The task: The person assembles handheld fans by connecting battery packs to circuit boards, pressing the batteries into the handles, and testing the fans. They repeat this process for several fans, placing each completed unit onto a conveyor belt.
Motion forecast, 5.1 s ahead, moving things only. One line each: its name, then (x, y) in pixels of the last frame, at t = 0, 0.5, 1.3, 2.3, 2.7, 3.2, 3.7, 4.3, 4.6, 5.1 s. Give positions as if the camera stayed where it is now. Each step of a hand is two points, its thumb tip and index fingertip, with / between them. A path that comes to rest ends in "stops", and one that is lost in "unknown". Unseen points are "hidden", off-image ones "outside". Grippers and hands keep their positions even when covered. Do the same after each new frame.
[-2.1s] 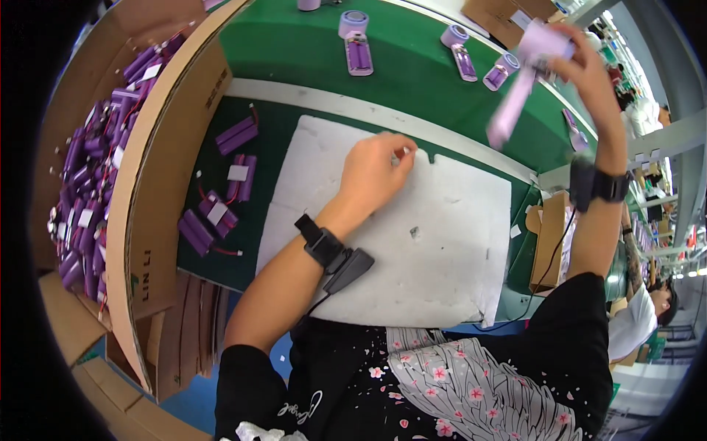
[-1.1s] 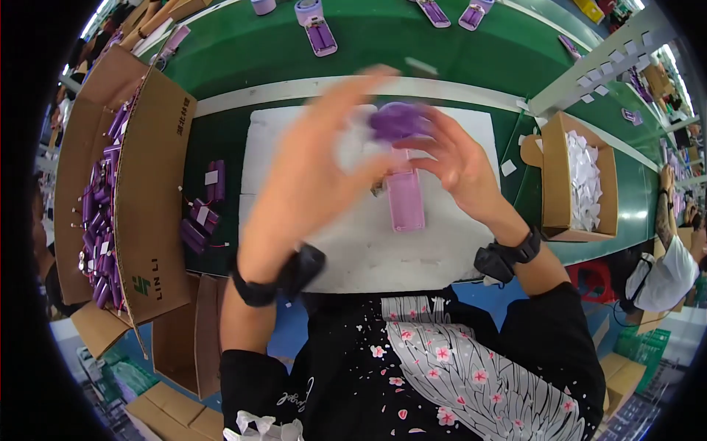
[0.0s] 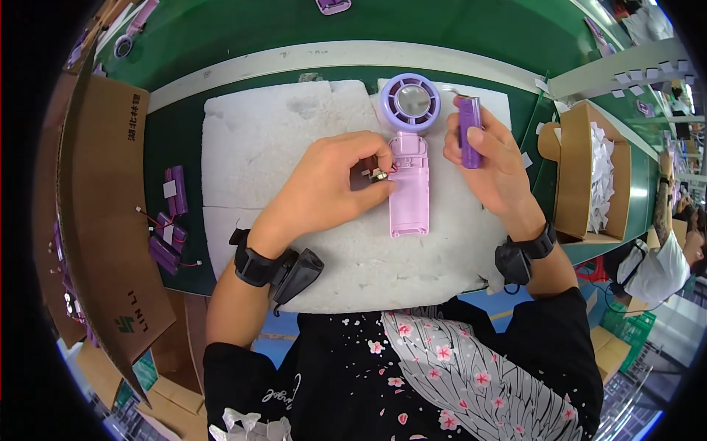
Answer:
purple battery pack: (471, 132) (442, 192) (437, 203) (457, 173) (456, 174) (453, 175) (452, 176) (451, 178) (451, 180) (449, 172)
left hand: (388, 189)/(381, 174) (396, 189)/(392, 171) (376, 187)/(394, 183) (402, 191)/(396, 176) (392, 185)/(396, 173) (382, 186)/(392, 168) (387, 184)/(390, 169) (384, 185)/(388, 167) (385, 180)/(393, 150) (384, 169)/(403, 138)
right hand: (466, 135)/(455, 103) (416, 179)/(435, 177) (419, 191)/(424, 185) (429, 171)/(431, 154) (421, 182)/(427, 175) (422, 182)/(427, 176) unknown

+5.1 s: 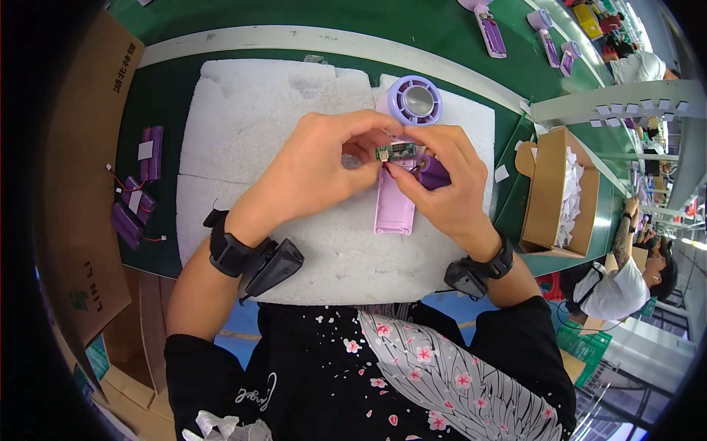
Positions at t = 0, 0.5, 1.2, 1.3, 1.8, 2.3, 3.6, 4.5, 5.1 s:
lilac handheld fan: (404, 154) (403, 154) (403, 154) (403, 155) (403, 154) (401, 154) (407, 160) (384, 136) (383, 127)
purple battery pack: (433, 172) (433, 171) (430, 171) (431, 171) (441, 166) (442, 173) (440, 191) (403, 146) (403, 146)
lilac handheld fan: hidden hidden hidden hidden hidden hidden outside (517, 11) (505, 91)
left hand: (370, 162)/(392, 133) (373, 163)/(389, 142) (371, 160)/(387, 144) (368, 162)/(384, 144) (381, 168)/(397, 137) (381, 169)/(401, 141) (394, 162)/(417, 157) (364, 162)/(393, 142) (365, 141)/(390, 125)
right hand: (400, 163)/(409, 141) (397, 165)/(406, 133) (394, 164)/(403, 136) (394, 163)/(402, 136) (410, 155)/(418, 140) (410, 166)/(416, 150) (418, 196)/(419, 159) (500, 9)/outside (535, 144)/(524, 105)

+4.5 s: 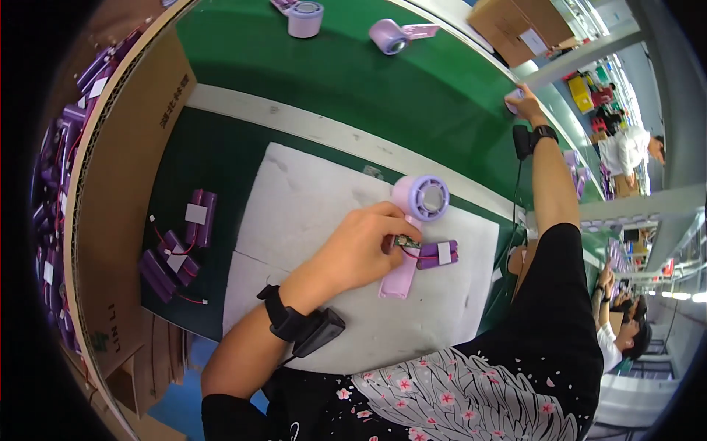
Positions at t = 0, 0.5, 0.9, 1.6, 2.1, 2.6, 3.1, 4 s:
lilac handheld fan: (409, 232) (407, 223) (400, 218) (408, 215) stops
purple battery pack: (437, 255) (437, 255) (437, 255) (437, 255) (437, 255) (429, 242) (432, 240) (437, 237)
lilac handheld fan: (515, 101) (506, 200) (515, 238) stops
lilac handheld fan: (400, 35) (400, 35) (400, 35) (484, 157) (496, 232) stops
white adhesive backing paper: (444, 252) (444, 252) (444, 252) (444, 252) (444, 252) (440, 240) (438, 240) (509, 225)
left hand: (391, 251)/(415, 237) (391, 234)/(413, 222) (387, 226)/(410, 215) (392, 225)/(415, 212) (386, 223)/(407, 208) (393, 224)/(412, 207) stops
right hand: (499, 96)/(512, 78) (521, 231)/(515, 198) (502, 181)/(500, 159) (511, 169)/(483, 145) (461, 260)/(456, 238) (442, 244)/(446, 235) (448, 242)/(448, 234) (527, 220)/(526, 216)

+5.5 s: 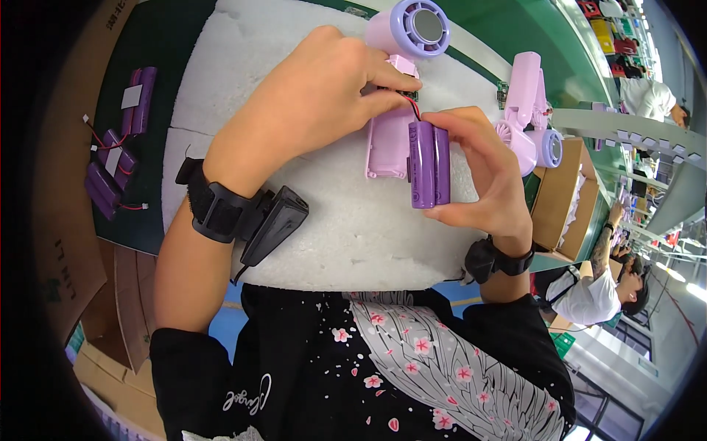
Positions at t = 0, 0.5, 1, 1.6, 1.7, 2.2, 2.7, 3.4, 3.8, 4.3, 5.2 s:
lilac handheld fan: (400, 88) (401, 89) (403, 88) (403, 85) (401, 81) (385, 86) (386, 103) outside stops
purple battery pack: (429, 164) (398, 146) (400, 138) (395, 133) (393, 128) (377, 134) (375, 146) outside stops
purple battery pack: (137, 100) (137, 100) (137, 100) (137, 100) (137, 100) (137, 100) (137, 100) (137, 100) (140, 96) (474, 165) (434, 147)
left hand: (397, 97)/(411, 83) (387, 95)/(417, 79) (391, 93)/(420, 78) (391, 102)/(420, 77) (389, 111)/(421, 78) (382, 133)/(405, 84) (371, 148)/(402, 102) (307, 36)/(306, 1) (159, 97)/(158, 56) (419, 171)/(470, 65) unknown
right hand: (427, 206)/(429, 115) (398, 187)/(406, 119) (403, 179)/(424, 156) (396, 174)/(430, 164) (394, 172)/(429, 159) (393, 132)/(410, 101) (387, 161)/(395, 131) (481, 102)/(502, 76) (421, 151)/(425, 138) (415, 148)/(395, 122) (377, 151)/(347, 150)

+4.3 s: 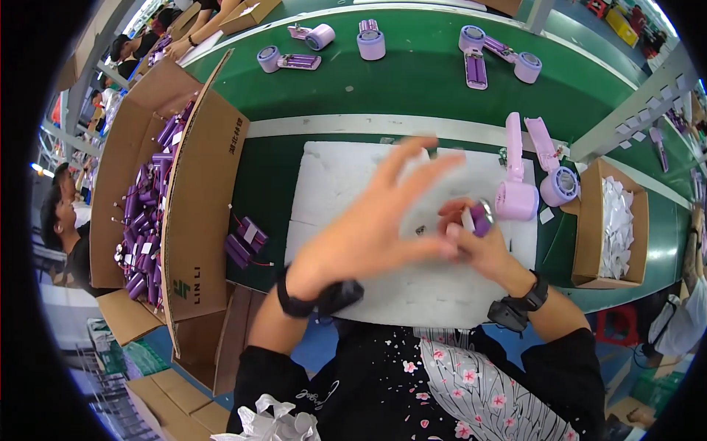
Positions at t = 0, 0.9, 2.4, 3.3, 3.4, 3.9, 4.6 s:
lilac handheld fan: (314, 36) (339, 3) (447, 207) stops
purple battery pack: (478, 218) (452, 215) (488, 205) (477, 225) (480, 225) (467, 241) (460, 246)
left hand: (442, 232)/(449, 151) (345, 11)/outside (428, 232)/(424, 214) (428, 238)/(432, 224) (427, 239)/(432, 224) (426, 237)/(431, 219) (415, 230)/(433, 221)
right hand: (453, 222)/(443, 207) (423, 227)/(409, 231) (452, 232)/(477, 176) (460, 230)/(477, 219) (461, 229)/(479, 218) (448, 233)/(468, 236) (446, 237)/(454, 237)

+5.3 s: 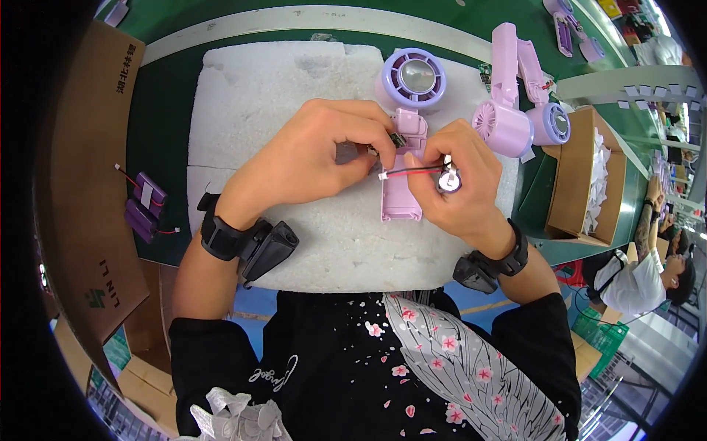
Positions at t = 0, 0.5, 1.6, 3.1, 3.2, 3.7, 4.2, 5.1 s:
purple battery pack: (447, 176) (445, 174) (445, 162) (445, 153) (445, 152) (441, 154) (447, 149) (449, 157)
left hand: (363, 165)/(383, 160) (391, 146)/(389, 143) (373, 155)/(381, 125) (376, 142)/(397, 121) (377, 141)/(398, 122) (381, 143)/(399, 123) (384, 146)/(400, 120) (384, 155)/(404, 121)
right hand: (410, 157)/(428, 157) (410, 155)/(414, 147) (404, 163)/(409, 155) (406, 145)/(422, 114) (406, 144)/(420, 112) (407, 146)/(411, 114) (409, 139)/(417, 117) (414, 147)/(417, 130)

